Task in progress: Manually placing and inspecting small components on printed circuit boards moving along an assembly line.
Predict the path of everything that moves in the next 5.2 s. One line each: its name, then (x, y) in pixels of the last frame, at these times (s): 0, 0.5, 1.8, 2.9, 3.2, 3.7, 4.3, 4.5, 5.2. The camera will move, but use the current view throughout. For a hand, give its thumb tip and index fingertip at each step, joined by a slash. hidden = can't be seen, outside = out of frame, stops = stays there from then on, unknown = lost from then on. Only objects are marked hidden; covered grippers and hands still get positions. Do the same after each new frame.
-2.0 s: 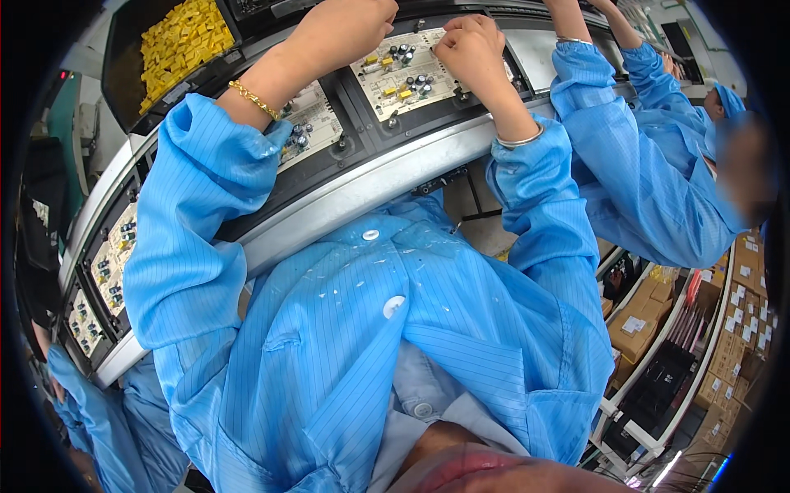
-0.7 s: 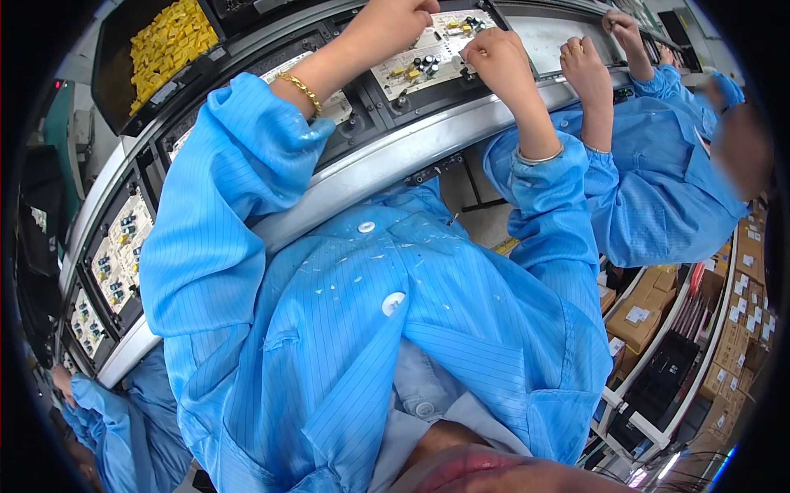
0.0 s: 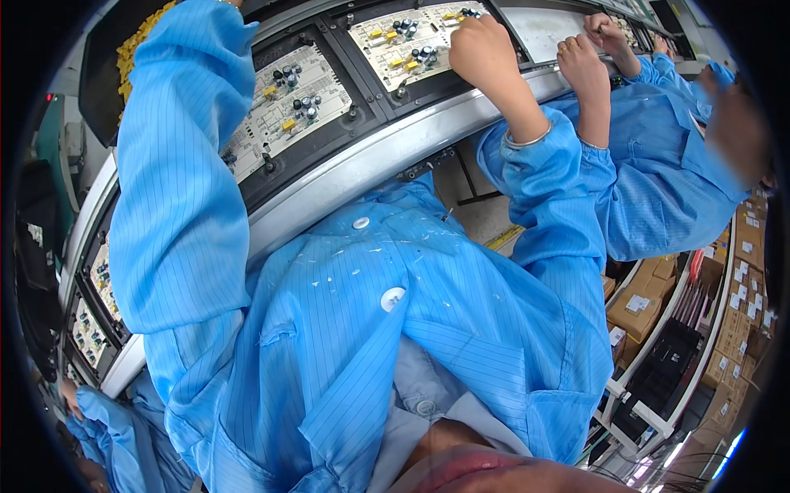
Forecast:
left hand: outside outside outside outside outside outside (483, 9)/(483, 8) (488, 12)/(488, 11) (489, 11)/(489, 11)
right hand: (459, 43)/(464, 46) outside outside/(511, 1) (521, 30)/(519, 36) (511, 36)/(509, 39) (507, 37)/(509, 41) (517, 27)/(516, 38) (526, 19)/(521, 30) (529, 18)/(524, 24)

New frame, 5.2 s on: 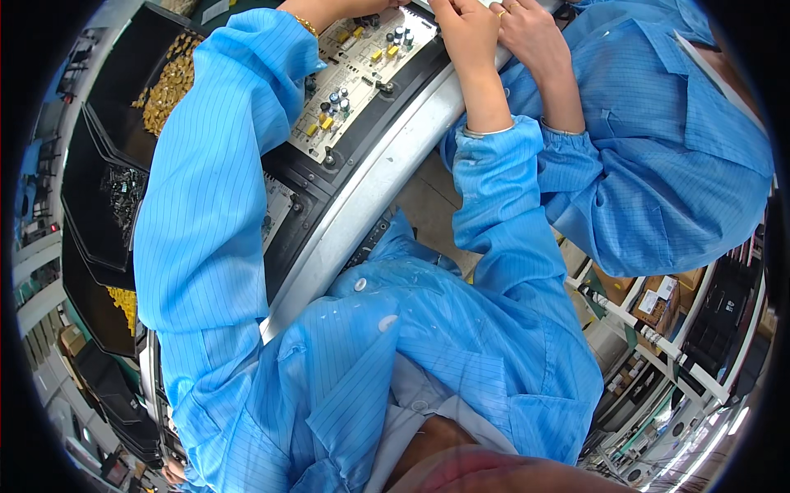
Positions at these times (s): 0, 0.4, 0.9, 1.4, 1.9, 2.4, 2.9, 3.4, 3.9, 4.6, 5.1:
left hand: (389, 6)/(391, 5) (389, 5)/(394, 3) (393, 8)/(401, 5) (233, 218)/(243, 198) (245, 310)/(246, 297) (243, 308)/(244, 305) (245, 311)/(243, 310) (230, 295)/(234, 289) (192, 287)/(191, 269) (208, 263)/(213, 255) (203, 273)/(208, 269)
right hand: outside/(434, 4) outside/(428, 7) outside/(428, 4) outside (416, 1)/outside (162, 118)/(163, 97) (167, 94)/(164, 80) (156, 108)/(163, 97) (129, 140)/(137, 131) (233, 168)/(242, 161) (310, 87)/(318, 76)

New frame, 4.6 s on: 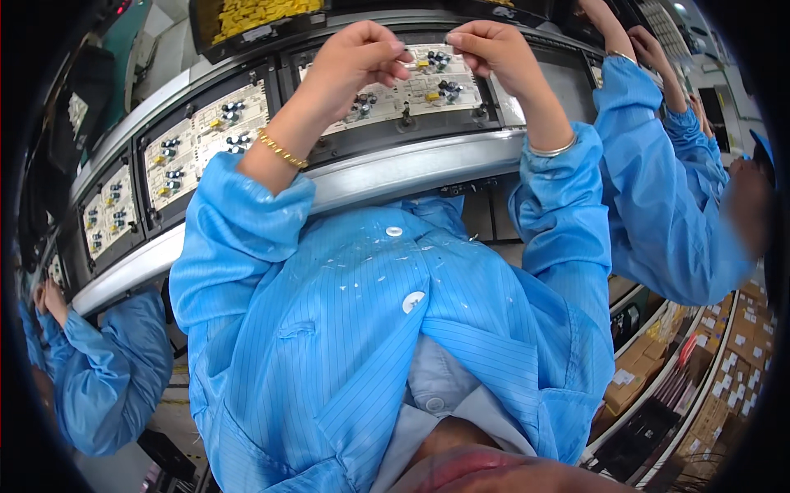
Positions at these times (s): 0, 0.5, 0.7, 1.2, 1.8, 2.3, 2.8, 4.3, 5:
small black electronic component: (405, 48) (380, 51) (378, 49) (375, 58) (366, 61) (356, 62) (349, 66) hidden (355, 45)
left hand: (394, 42)/(395, 45) (369, 45)/(371, 49) (366, 46)/(370, 49) (361, 56)/(363, 59) (352, 60)/(355, 62) (347, 60)/(350, 62) (334, 66)/(337, 67) unknown
right hand: (450, 36)/(446, 41) (478, 60)/(483, 61) (478, 58)/(483, 60) (475, 61)/(481, 62) (484, 62)/(480, 51) (487, 72)/(487, 66) (491, 79)/(494, 79) (498, 69)/(509, 76) (513, 62)/(523, 70)

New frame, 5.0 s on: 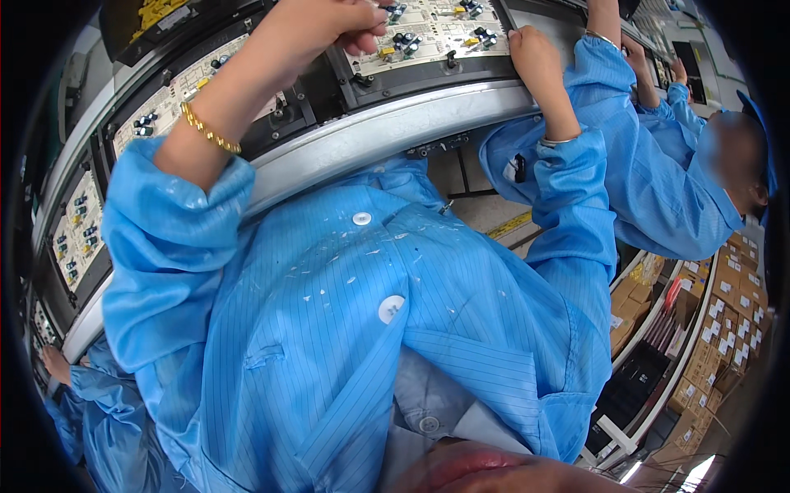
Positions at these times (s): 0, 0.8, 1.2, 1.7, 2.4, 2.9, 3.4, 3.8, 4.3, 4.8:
left hand: (377, 6)/(379, 5) outside outside/(423, 0) outside (399, 30)/(405, 25) (354, 85)/(391, 72) (371, 85)/(401, 77) (362, 83)/(381, 79) (338, 89)/(354, 83) (340, 81)/(348, 80)
right hand: (512, 31)/(519, 38) (503, 35)/(510, 39) (496, 36)/(503, 38) outside (453, 14)/(456, 19) (465, 19)/(470, 23) (468, 24)/(472, 24) outside outside outside

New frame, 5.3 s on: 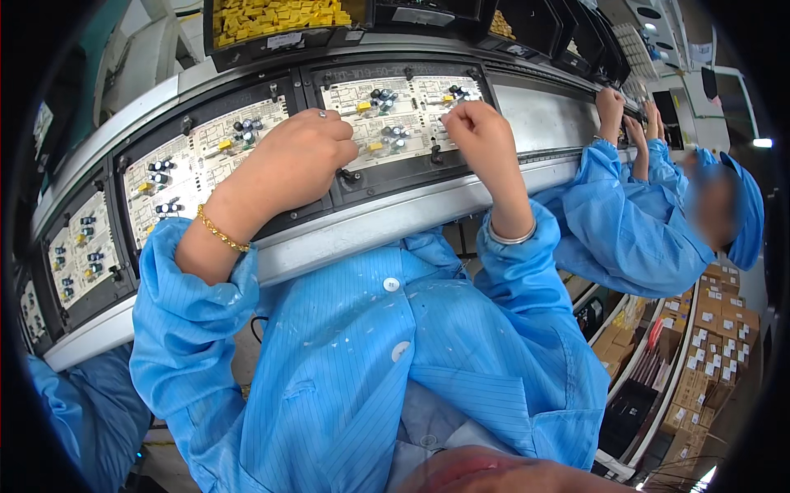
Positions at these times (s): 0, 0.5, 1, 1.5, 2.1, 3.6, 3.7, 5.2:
small black electronic component: (441, 120) (443, 133) (447, 134) (455, 132) (448, 128) hidden hidden hidden
left hand: (327, 160)/(336, 162) (343, 162)/(354, 159) (356, 160)/(366, 156) (370, 159)/(379, 156) (344, 159)/(375, 148) (444, 15)/(439, 15) (444, 17)/(440, 17) (396, 112)/(393, 112)
right hand: (443, 117)/(450, 120) (448, 130)/(453, 134) (449, 129)/(455, 134) (455, 127)/(464, 134) (451, 125)/(457, 127) outside/(477, 0) outside/(483, 1) (467, 124)/(463, 119)

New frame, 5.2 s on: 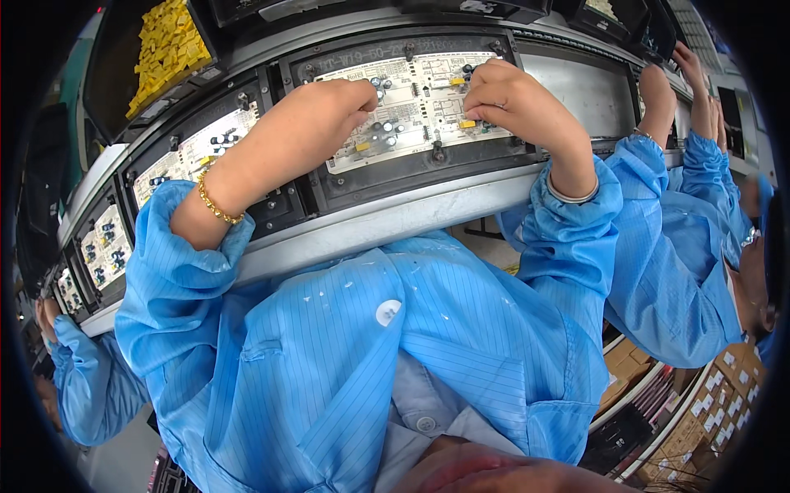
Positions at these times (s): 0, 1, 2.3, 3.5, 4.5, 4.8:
left hand: (364, 113)/(365, 111) (364, 125)/(355, 129) outside outside (320, 86)/(329, 81) (306, 75)/(319, 84)
right hand: (471, 115)/(467, 108) (489, 101)/(487, 90) (521, 62)/(523, 61) (483, 5)/(486, 4) (441, 85)/(436, 79) (444, 94)/(439, 88)

